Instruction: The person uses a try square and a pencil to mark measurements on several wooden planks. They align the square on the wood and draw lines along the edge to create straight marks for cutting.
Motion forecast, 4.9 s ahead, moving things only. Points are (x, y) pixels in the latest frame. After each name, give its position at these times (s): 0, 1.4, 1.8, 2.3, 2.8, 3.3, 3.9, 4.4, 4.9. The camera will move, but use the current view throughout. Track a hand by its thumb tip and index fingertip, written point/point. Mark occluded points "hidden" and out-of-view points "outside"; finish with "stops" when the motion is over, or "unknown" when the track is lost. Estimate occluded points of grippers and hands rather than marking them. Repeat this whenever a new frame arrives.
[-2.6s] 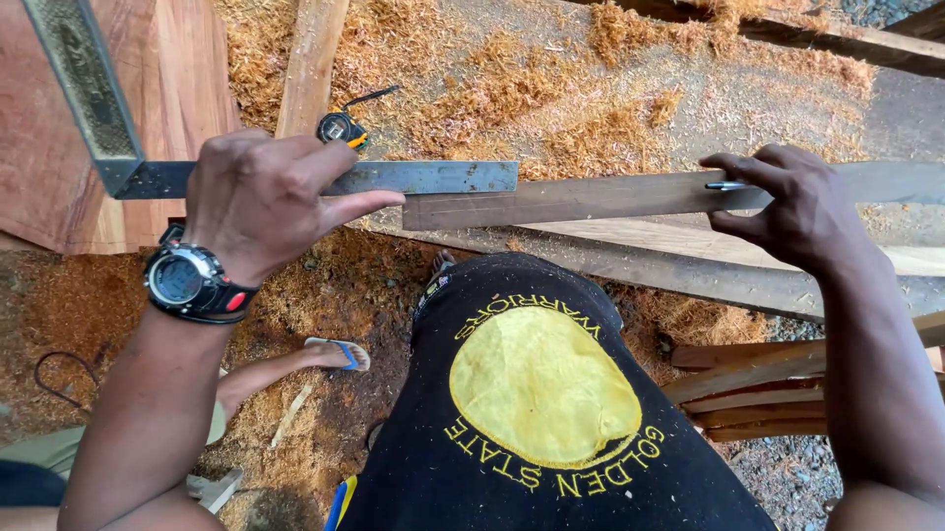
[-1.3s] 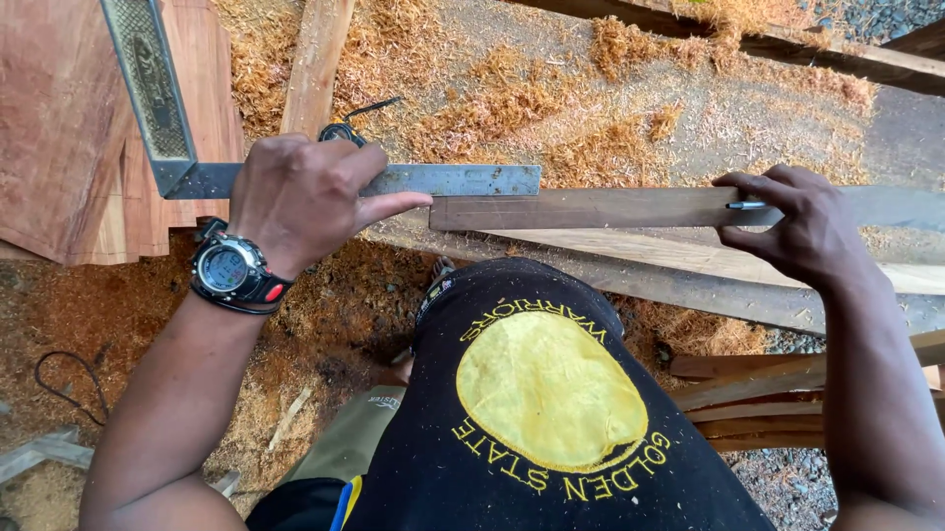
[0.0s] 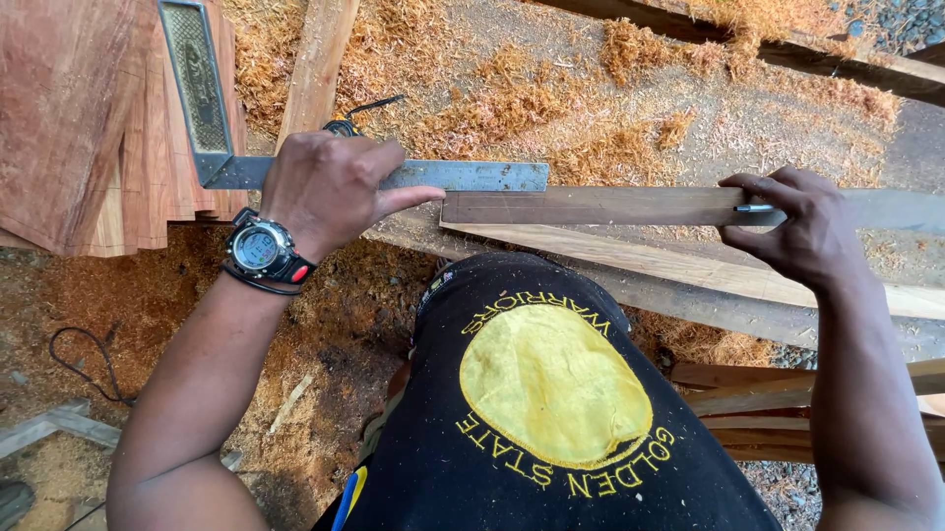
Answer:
metal try square: (251, 173) (308, 186) (316, 202) (398, 189) (428, 192) (388, 198) (343, 215) (328, 225) (370, 183)
dark curved wooden strip: (701, 207) (752, 234) (750, 244) (695, 271) (699, 286) (736, 215) (709, 202) (727, 211) (730, 203)
slim marking pen: (758, 208) (712, 230) (702, 237) (636, 263) (638, 263) (689, 181) (576, 235) (695, 192) (714, 189)
left hand: (442, 200)/(370, 191) (442, 191)/(399, 186) (438, 187)/(402, 184) (432, 175)/(417, 159) (453, 190)/(446, 181) (422, 192)/(411, 183) (437, 217)/(417, 213) (417, 201)/(392, 208) (391, 166)/(384, 166)
right hand: (730, 226)/(725, 186) (688, 245)/(700, 216) (678, 245)/(691, 224) (646, 263)/(641, 256) (636, 277)/(639, 246) (693, 192)/(689, 191) (560, 267)/(575, 227) (671, 215)/(700, 199) (709, 215)/(712, 173)

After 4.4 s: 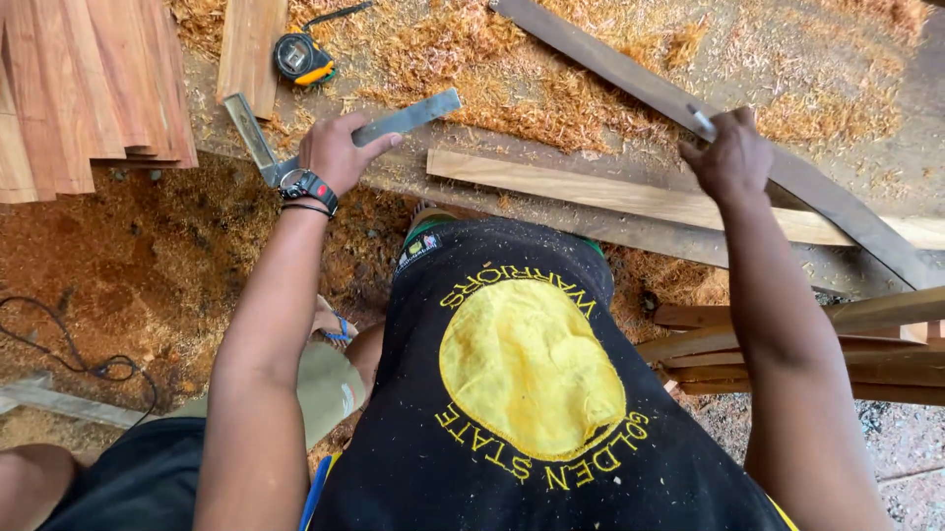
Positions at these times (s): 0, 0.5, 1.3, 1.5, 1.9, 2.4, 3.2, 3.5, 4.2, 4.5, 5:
metal try square: (295, 165) (341, 114) (360, 101) (356, 88) (354, 84) (285, 83) (169, 213) (118, 198) (129, 175) (139, 177) (147, 176)
dark curved wooden strip: (738, 140) (744, 129) (743, 79) (737, 81) (714, 132) (725, 136) (717, 145) (719, 142) (717, 153) stops
slim marking pen: (701, 121) (724, 116) (741, 83) (749, 92) (721, 163) (751, 134) (727, 120) (723, 119) (727, 132) stops
left hand: (397, 136)/(369, 145) (365, 93)/(356, 93) (392, 77)/(398, 80) (390, 76)/(397, 62) (398, 87)/(400, 58) (315, 81)/(340, 65) (369, 175)/(327, 179) (361, 173)/(305, 156) (372, 181)/(299, 174) (376, 184)/(305, 178) (378, 183)/(306, 175)
right hand: (674, 148)/(706, 129) (717, 145)/(723, 97) (729, 112)/(737, 65) (728, 106)/(765, 89) (722, 161)/(718, 122) (755, 146)/(736, 126) (707, 145)/(728, 121) (710, 147)/(724, 131) (713, 157)/(722, 138) stops

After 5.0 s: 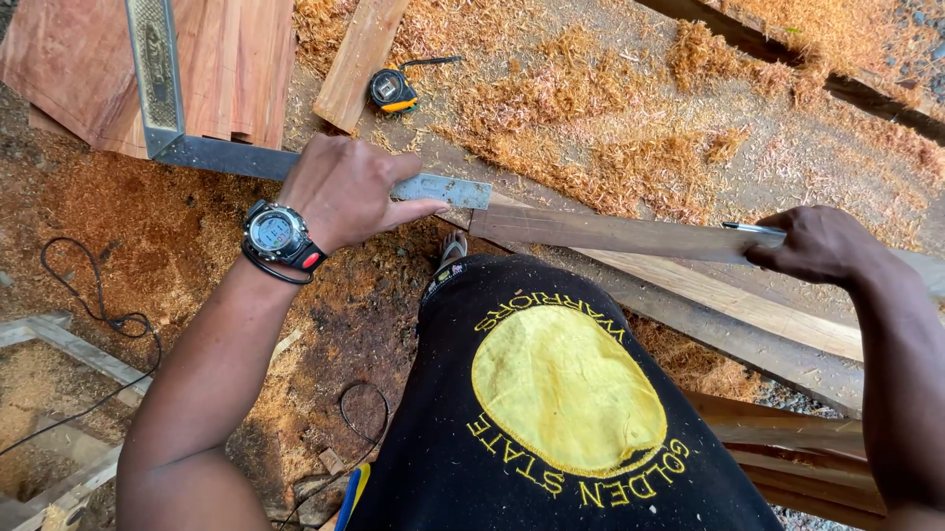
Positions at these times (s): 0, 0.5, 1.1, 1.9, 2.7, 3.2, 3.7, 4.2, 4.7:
metal try square: (266, 162) (265, 184) (359, 168) (374, 151) stops
dark curved wooden strip: (746, 246) (736, 206) (723, 223) stops
slim marking pen: (756, 229) (710, 202) (600, 243) (503, 229) (514, 230) (504, 230) stops
left hand: (444, 208)/(387, 189) (419, 186)/(393, 167) (466, 200)/(433, 192) (474, 195)/(440, 187) (474, 197)/(461, 190) (475, 201)/(460, 192) stops
right hand: (746, 251)/(753, 234) (713, 198)/(715, 197) (594, 220)/(558, 219) (494, 209)/(490, 189) (504, 204)/(496, 187) (492, 212)/(493, 200) (492, 215)/(497, 206) stops

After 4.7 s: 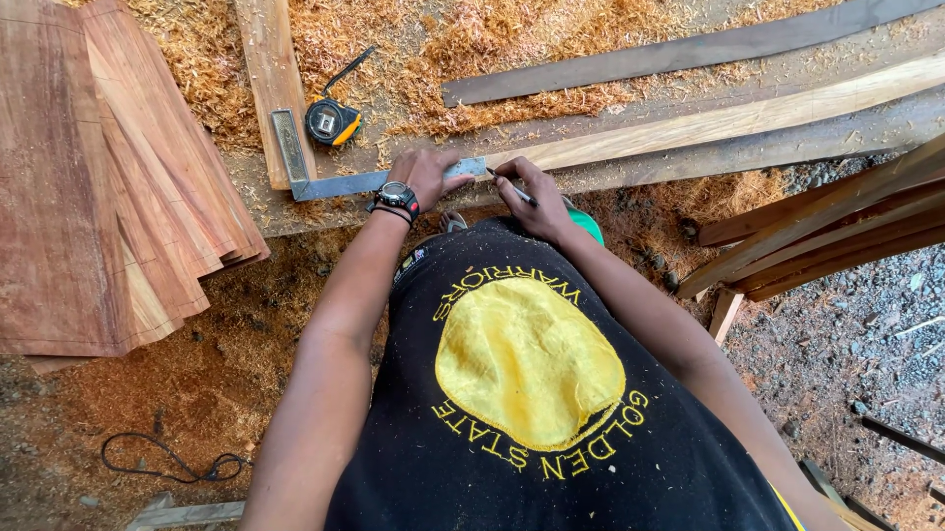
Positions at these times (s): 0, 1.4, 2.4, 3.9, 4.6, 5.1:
metal try square: (351, 183) (354, 185) (356, 204) (477, 140) (479, 145) (479, 150)
slim marking pen: (512, 187) (513, 189) (492, 128) (482, 127) (464, 128) (460, 136)
left hand: (472, 173)/(448, 174) (470, 175)/(448, 176) (487, 146)/(476, 163) (499, 180)/(508, 177) (498, 179)/(497, 174) (496, 180)/(490, 174)
right hand: (499, 180)/(494, 169) (497, 181)/(495, 171) (470, 128)/(469, 109) (468, 132)/(479, 144) (447, 139)/(458, 146) (445, 147)/(459, 151)

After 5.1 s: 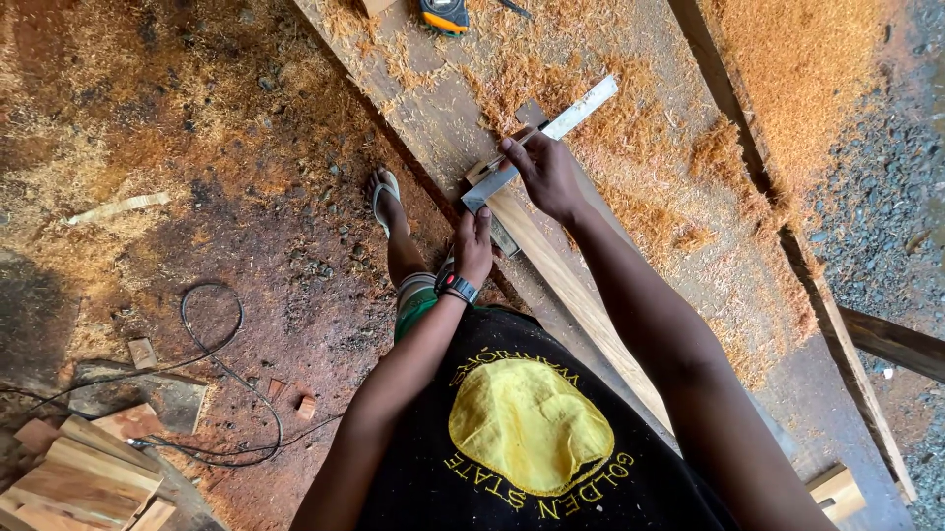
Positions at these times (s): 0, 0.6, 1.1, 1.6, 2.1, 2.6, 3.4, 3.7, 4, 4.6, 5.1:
metal try square: (499, 177) (500, 179) (495, 181) (496, 180) (495, 179) (506, 172) (426, 132) (410, 94) (416, 87) (426, 88) (433, 90)
slim marking pen: (515, 148) (513, 146) (502, 152) (505, 148) (499, 154) (541, 143) (529, 200) (544, 208) (553, 205) (541, 205) (545, 208)
left hand: (484, 207)/(483, 200) (483, 209)/(484, 204) (485, 209)/(486, 205) (485, 208)/(486, 206) (483, 208)/(485, 206) (483, 208)/(489, 208) (487, 204)/(498, 186) (464, 156)/(469, 147) (463, 156)/(468, 144) (468, 160)/(471, 148) (475, 159)/(471, 146)
right hand: (500, 138)/(500, 154) (502, 136)/(501, 153) (477, 153)/(482, 169) (480, 148)/(486, 165) (480, 158)/(488, 182) (522, 138)/(515, 136) (505, 203)/(511, 194) (517, 219)/(527, 202) (526, 204)/(537, 194) (514, 208)/(525, 195) (521, 202)/(529, 194)

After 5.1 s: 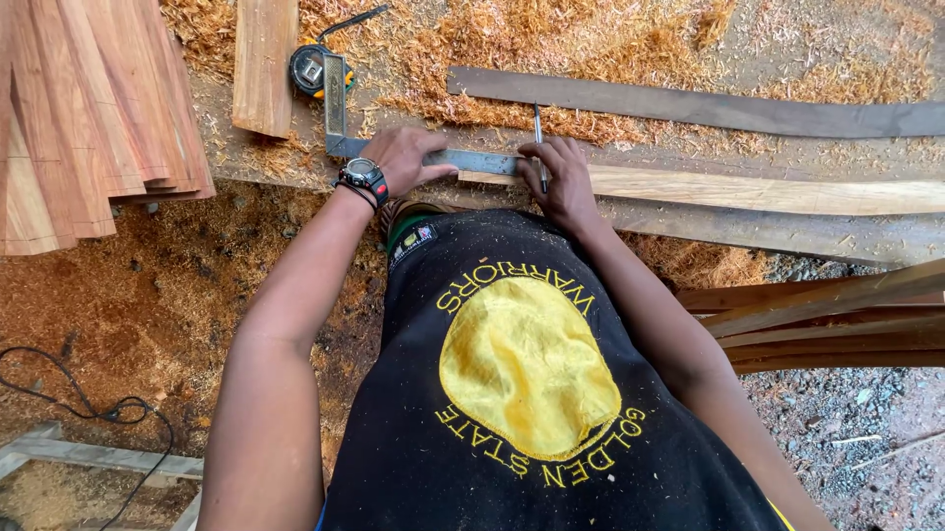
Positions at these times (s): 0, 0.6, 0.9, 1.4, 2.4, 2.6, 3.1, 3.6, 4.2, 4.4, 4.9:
metal try square: (375, 150) (377, 151) (379, 150) (377, 151) (375, 150) (374, 151) (375, 149) (374, 150) (374, 148) (372, 149) (504, 124)
slim marking pen: (540, 148) (564, 190) (565, 198) (561, 199) (557, 201) (558, 202) (521, 194) (514, 194) (514, 192) (515, 190) (535, 157)
left hand: (452, 166)/(440, 159) (458, 166)/(440, 160) (458, 164)/(437, 161) (460, 167)/(440, 161) (459, 165)/(442, 158) (459, 166)/(443, 158) (459, 164)/(441, 159) (458, 162)/(439, 156) (457, 162)/(442, 152) (458, 162)/(442, 153) (517, 52)/(510, 82)
right hand: (517, 163)/(518, 149) (559, 176)/(553, 159) (549, 184)/(553, 181) (548, 187)/(549, 185) (543, 187)/(546, 189) (542, 189)/(545, 189) (498, 181)/(502, 182) (492, 182)/(498, 185) (493, 181)/(498, 184) (493, 181)/(498, 184) (493, 164)/(499, 148)

